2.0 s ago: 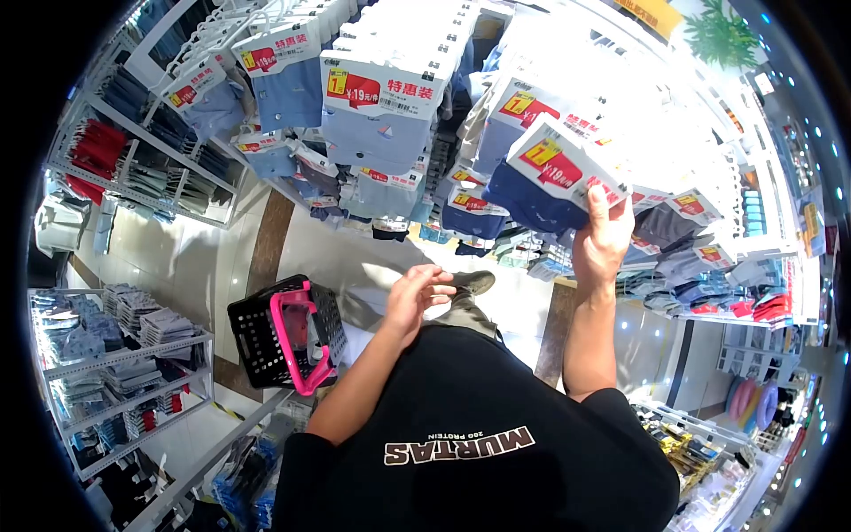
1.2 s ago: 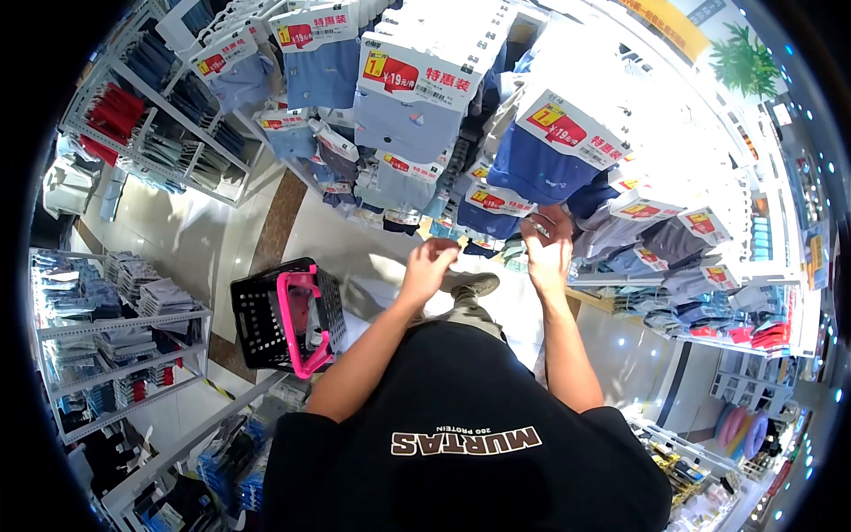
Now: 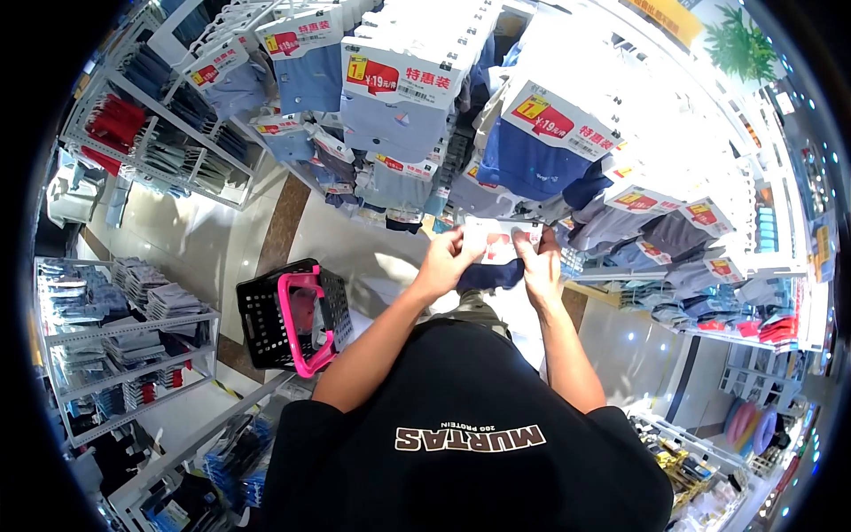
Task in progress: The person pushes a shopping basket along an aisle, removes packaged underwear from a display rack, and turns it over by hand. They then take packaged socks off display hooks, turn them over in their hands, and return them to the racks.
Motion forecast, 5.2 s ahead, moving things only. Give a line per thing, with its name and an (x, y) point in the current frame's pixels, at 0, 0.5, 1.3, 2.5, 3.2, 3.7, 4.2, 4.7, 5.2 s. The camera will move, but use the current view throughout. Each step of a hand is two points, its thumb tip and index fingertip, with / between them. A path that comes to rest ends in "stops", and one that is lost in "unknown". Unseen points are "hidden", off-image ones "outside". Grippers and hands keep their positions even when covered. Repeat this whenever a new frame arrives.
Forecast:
dark blue underwear pack: (497, 254) (448, 264) (462, 273) (446, 273) (479, 217) (480, 202) stops
light gray underwear pack: (398, 182) (398, 182) (398, 182) (398, 182) (398, 182) (398, 182) (400, 175) (416, 213) (424, 238)
left hand: (483, 244)/(488, 237) (427, 243)/(440, 248) (430, 261)/(436, 260) (440, 263)/(441, 252) (437, 259)/(442, 253) (417, 258)/(423, 257) (396, 171)/(363, 145) (392, 202)/(396, 196) (404, 238)/(416, 231)
right hand: (517, 235)/(524, 226) (451, 305)/(462, 262) (498, 250)/(483, 251) (469, 267)/(466, 261) (502, 209)/(511, 195) (496, 208)/(507, 204) (479, 276)/(486, 262) (480, 262)/(482, 252) (421, 295)/(437, 256)

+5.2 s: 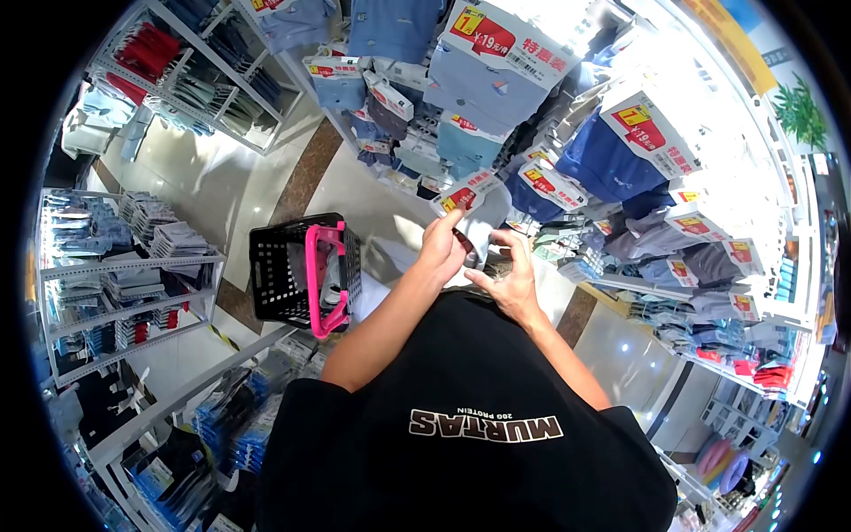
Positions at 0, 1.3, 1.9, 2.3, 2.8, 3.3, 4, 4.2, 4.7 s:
light gray underwear pack: (475, 213) (483, 239) (487, 251) (470, 226) (466, 223) (470, 151) (453, 140) stops
black shopping basket with pink handle: (304, 271) (304, 271) (304, 271) (304, 271) (304, 271) (304, 271) (297, 267) (291, 267) (259, 257)
left hand: (457, 209)/(468, 204) (467, 222)/(481, 223) (481, 226)/(493, 232) (457, 223)/(471, 220) (445, 240)/(446, 230) (346, 251)/(337, 243) (318, 258)/(299, 257) (309, 260)/(293, 259) (259, 268)/(250, 274)
right hand: (471, 272)/(495, 235) (476, 276)/(490, 243) (487, 275)/(484, 263) (508, 230)/(518, 215) (487, 205)/(481, 201) (486, 143)/(486, 134) (476, 170)/(481, 159) (469, 202)/(474, 184) (415, 201)/(420, 185)

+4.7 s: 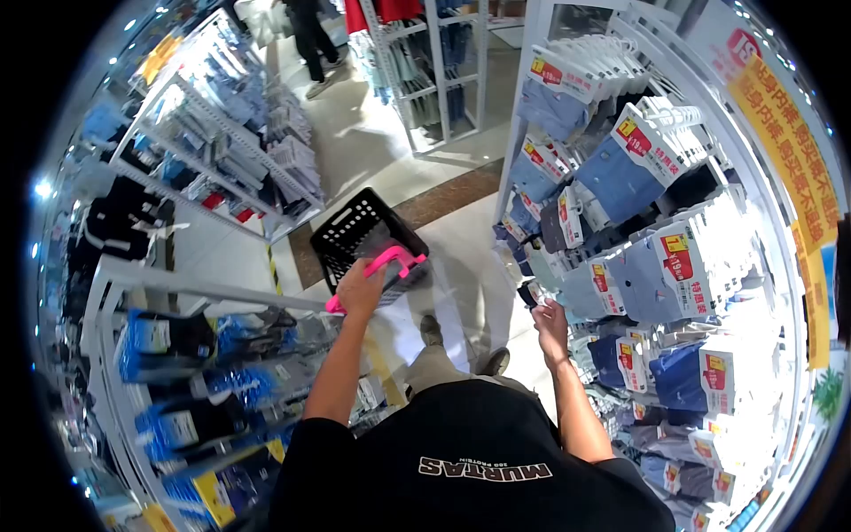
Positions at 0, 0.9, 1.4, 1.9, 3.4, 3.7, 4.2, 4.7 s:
black shopping basket with pink handle: (368, 245) (363, 221) (362, 231) stops
dark gray underwear pack: (561, 221) (563, 219) (543, 247) (507, 258) (509, 259) (507, 258) (516, 264) (509, 252)
left hand: (384, 268)/(372, 265) (348, 226)/(344, 233) (473, 235)/(470, 225) (508, 230)/(515, 240) (509, 250)/(515, 248) (501, 248)/(508, 249) (508, 249)/(514, 251) (496, 239)/(510, 241)
right hand: (535, 313)/(545, 301) (562, 228)/(579, 228) (567, 241)/(565, 237) (540, 249)/(560, 245) (525, 241)/(519, 245) (535, 239)/(524, 236) (547, 245)/(538, 246) (553, 243)/(551, 245)

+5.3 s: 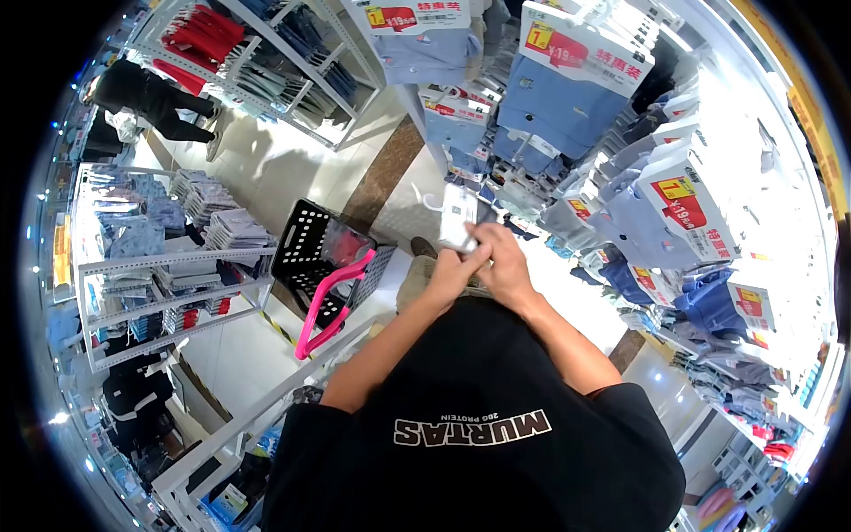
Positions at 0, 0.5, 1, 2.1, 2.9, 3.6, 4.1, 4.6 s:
dark gray underwear pack: (468, 223) (472, 230) (522, 198) (514, 161) stops
light blue underwear pack: (455, 118) (455, 118) (455, 118) (455, 118) (444, 141) (463, 226) (475, 242) (488, 249)
left hand: (482, 245)/(479, 232) (469, 235)/(477, 229) (491, 254)/(493, 255) (360, 482)/(461, 465) (426, 243)/(426, 242) (459, 216)/(463, 217) (471, 224)/(475, 225) (482, 231)/(486, 235)
right hand: (474, 253)/(473, 229) (468, 275)/(474, 228) (535, 197)/(536, 186) (466, 206)/(487, 181) (453, 139)/(458, 135) (405, 303)/(398, 284) (375, 358)/(366, 349) (380, 367)/(367, 346)

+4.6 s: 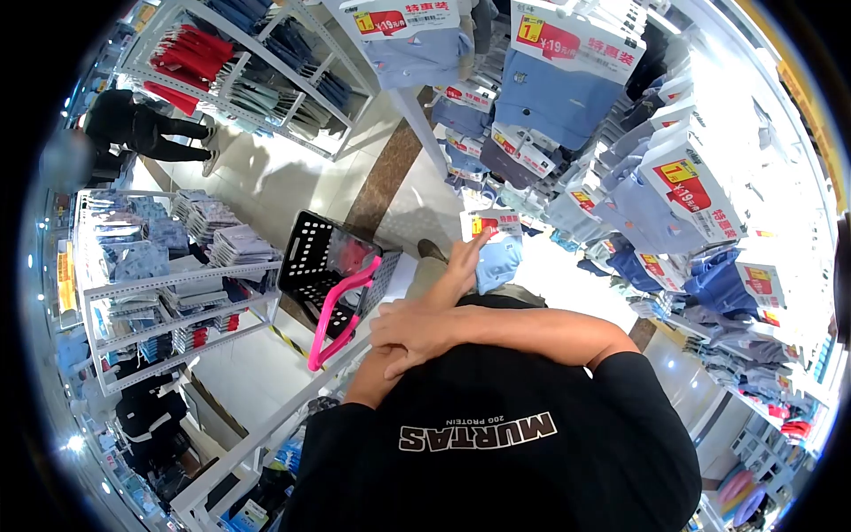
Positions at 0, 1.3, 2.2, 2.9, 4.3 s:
light blue underwear pack: (495, 247) (477, 251) (474, 246) (455, 212) (456, 141)
left hand: (487, 230)/(491, 233) (456, 221)/(467, 227) (452, 226)/(449, 224) (429, 213)/(436, 207) (408, 247)/(406, 241)
right hand: (395, 373)/(381, 353) (493, 223)/(487, 225) (503, 217)/(493, 221) (485, 225)/(490, 210) (462, 129)/(468, 117)

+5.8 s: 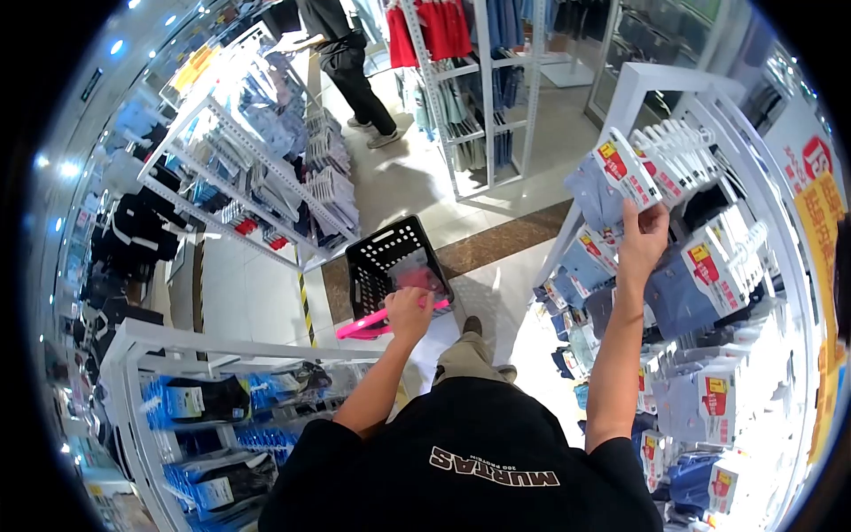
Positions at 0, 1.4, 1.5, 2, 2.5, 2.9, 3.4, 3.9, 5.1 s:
black shopping basket with pink handle: (398, 273) (428, 286) stops
pale lavender underwear pack: (610, 181) (535, 330) (537, 338) (548, 344) (552, 351) (547, 338) (562, 316) (637, 202) (654, 208)
left hand: (431, 295)/(427, 295) (533, 307)/(542, 316) (535, 310)/(544, 321) (541, 321)/(549, 332) (543, 330)/(546, 340) (544, 322)/(550, 328) (544, 310)/(547, 304) (532, 327)/(535, 331) (542, 332)/(544, 337)
right hand: (630, 201)/(644, 192) (544, 348)/(551, 330) (553, 341)/(551, 333) (555, 347)/(565, 334) (572, 345)/(565, 339) (542, 362)/(548, 346) (593, 304)/(586, 294) (651, 201)/(659, 194) (718, 314)/(713, 298)

